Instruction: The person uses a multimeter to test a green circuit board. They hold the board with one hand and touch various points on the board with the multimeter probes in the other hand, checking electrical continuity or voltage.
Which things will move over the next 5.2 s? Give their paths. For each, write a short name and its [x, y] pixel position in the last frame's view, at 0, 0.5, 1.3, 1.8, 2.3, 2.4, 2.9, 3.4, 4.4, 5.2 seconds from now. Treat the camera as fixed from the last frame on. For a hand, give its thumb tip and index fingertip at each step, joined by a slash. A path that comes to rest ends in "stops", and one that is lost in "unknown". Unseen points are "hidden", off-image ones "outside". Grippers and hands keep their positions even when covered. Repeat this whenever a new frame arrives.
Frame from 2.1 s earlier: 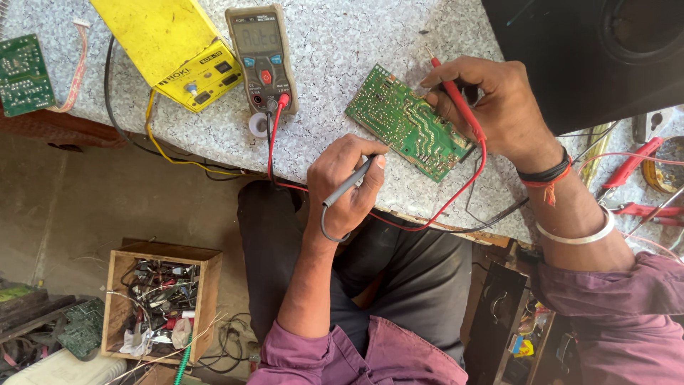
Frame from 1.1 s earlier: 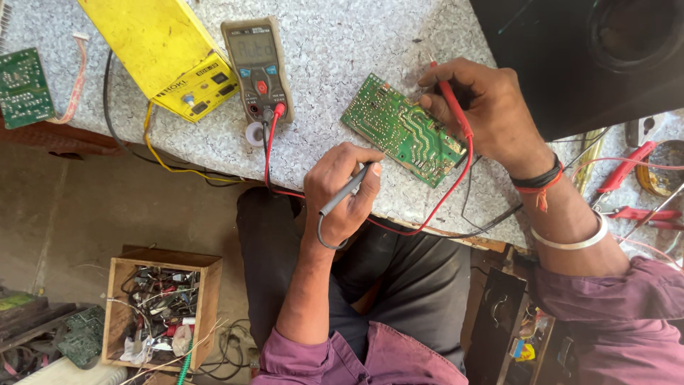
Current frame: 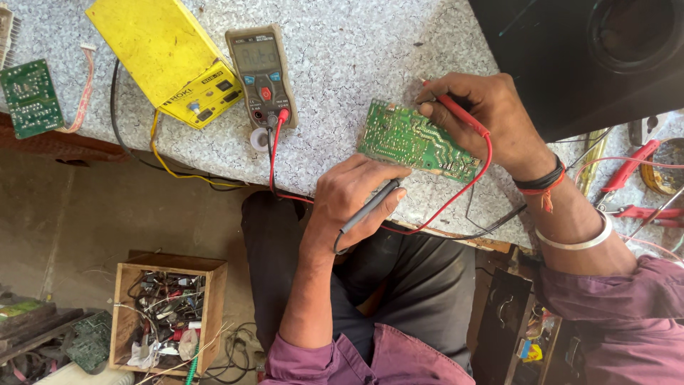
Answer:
red multimeter probe: [456, 109] [458, 104] [448, 111] [443, 111] [487, 85] [491, 81] [474, 88] [464, 96] stops
dark grey multimeter probe: [370, 205] [357, 206] [344, 190] [346, 191] [348, 191] [351, 190] [358, 193] stops
left hand: [403, 192]/[403, 174] [394, 193]/[396, 174] [380, 168]/[370, 149] [379, 168]/[371, 149] [380, 169]/[373, 149] [383, 168]/[376, 148] [386, 167]/[380, 149] stops
right hand: [422, 109]/[424, 96] [431, 106]/[420, 95] [429, 115]/[419, 91] [425, 117]/[419, 93] [469, 76]/[457, 74] [492, 67]/[457, 58] [439, 86]/[432, 59] [426, 110]/[427, 94] [426, 113]/[429, 98] [422, 117]/[426, 98]

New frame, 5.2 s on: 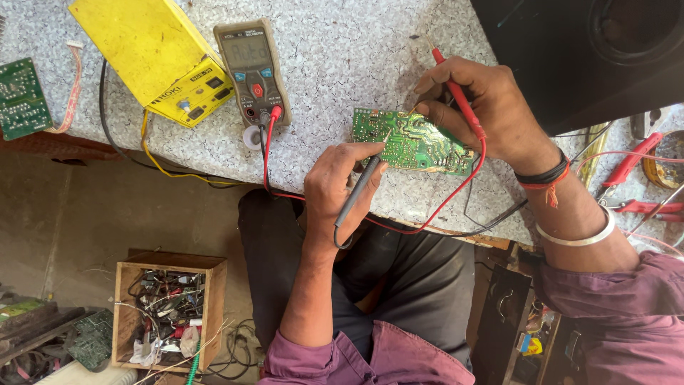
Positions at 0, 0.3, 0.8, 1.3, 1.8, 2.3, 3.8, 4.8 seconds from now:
red multimeter probe: [458, 93] [459, 94] [465, 90] [455, 96] [449, 99] [445, 104] [456, 97] [452, 96]

